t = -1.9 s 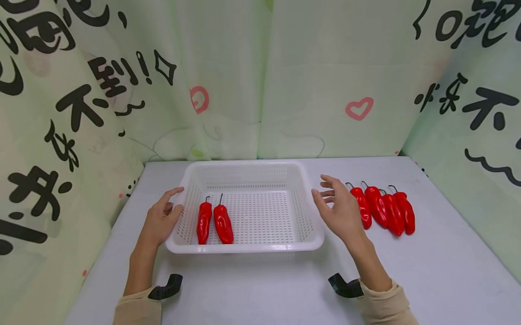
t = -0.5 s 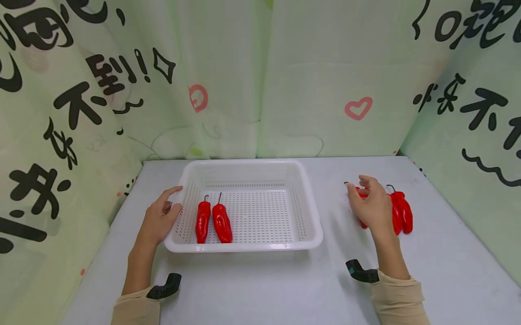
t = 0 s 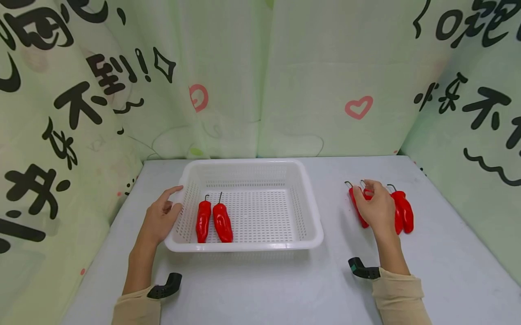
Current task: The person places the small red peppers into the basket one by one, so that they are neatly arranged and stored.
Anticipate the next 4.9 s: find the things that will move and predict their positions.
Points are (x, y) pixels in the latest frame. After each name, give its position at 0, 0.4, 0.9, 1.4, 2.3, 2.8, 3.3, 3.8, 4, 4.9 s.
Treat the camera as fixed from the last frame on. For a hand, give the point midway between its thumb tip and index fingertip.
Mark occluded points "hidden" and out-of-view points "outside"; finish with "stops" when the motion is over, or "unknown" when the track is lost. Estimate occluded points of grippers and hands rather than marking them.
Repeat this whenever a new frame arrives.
small red pepper: (357, 206) (357, 206) (359, 203) (355, 202) (355, 200) (359, 195) (359, 191) (355, 185) (354, 185) (341, 185)
right hand: (365, 184) (365, 188) (363, 193) (359, 197) (358, 197) (361, 192) (362, 188) (359, 183) (357, 181) (342, 180)

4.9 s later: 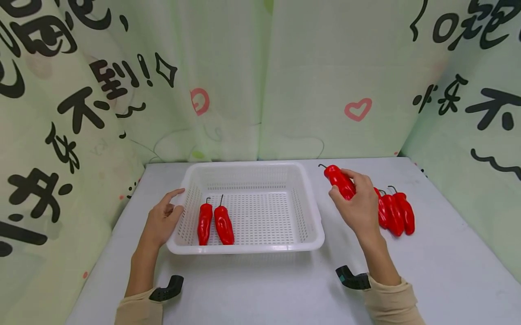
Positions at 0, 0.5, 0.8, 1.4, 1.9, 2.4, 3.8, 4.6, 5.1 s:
small red pepper: (340, 182) (324, 186) (312, 189) (295, 197) (283, 202) (276, 204) (252, 204) (241, 225) (244, 223)
right hand: (342, 181) (326, 185) (314, 189) (298, 197) (287, 202) (279, 203) (257, 203) (252, 206) (253, 206)

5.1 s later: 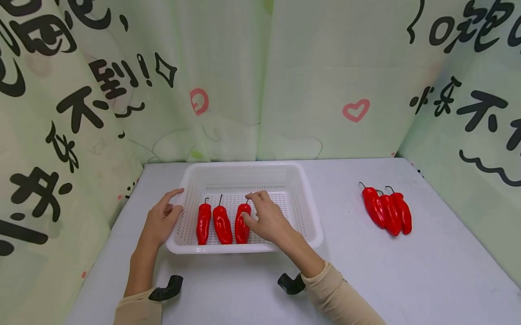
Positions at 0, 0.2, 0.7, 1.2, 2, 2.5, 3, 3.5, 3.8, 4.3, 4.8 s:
right hand: (252, 206) (254, 203) (268, 194) (283, 190) (310, 190) (322, 193) (333, 196) (344, 200) (348, 202) (362, 202) (370, 201)

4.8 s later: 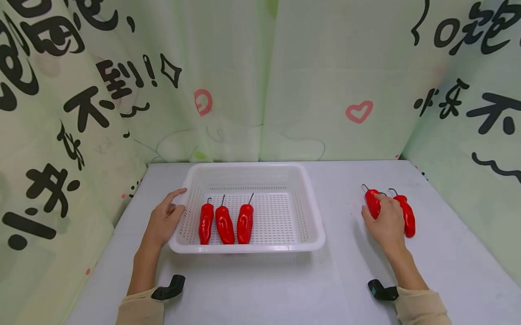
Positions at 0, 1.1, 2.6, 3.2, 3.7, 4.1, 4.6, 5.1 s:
small red pepper: (374, 205) (370, 205) (365, 199) (360, 194) (350, 190) (337, 188) (319, 189) (300, 192)
right hand: (373, 203) (372, 207) (370, 201) (364, 198) (354, 195) (343, 193) (326, 194) (306, 198)

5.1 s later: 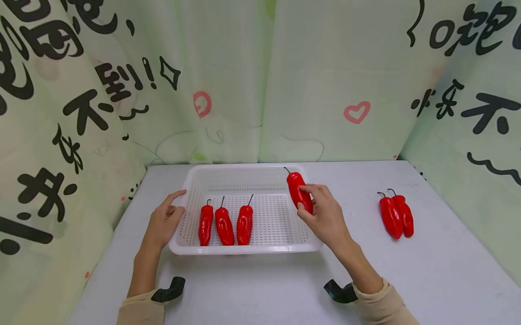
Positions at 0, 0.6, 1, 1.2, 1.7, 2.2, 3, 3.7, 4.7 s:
small red pepper: (300, 192) (280, 199) (274, 201) (272, 203) (267, 208) (259, 220) stops
right hand: (306, 199) (286, 204) (280, 205) (277, 205) (272, 209) (265, 216) (264, 220) (275, 207) (307, 204)

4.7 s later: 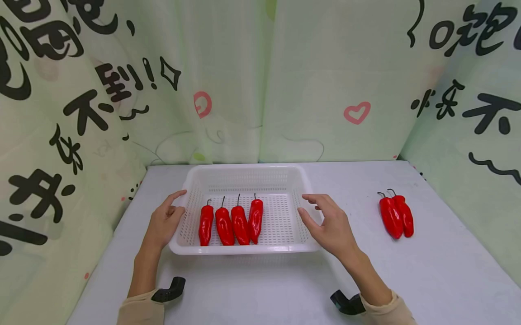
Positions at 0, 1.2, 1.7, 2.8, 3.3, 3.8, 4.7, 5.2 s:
right hand: (307, 204) (341, 211) (360, 215) (389, 216) (395, 213) (395, 212) (392, 215) (391, 216)

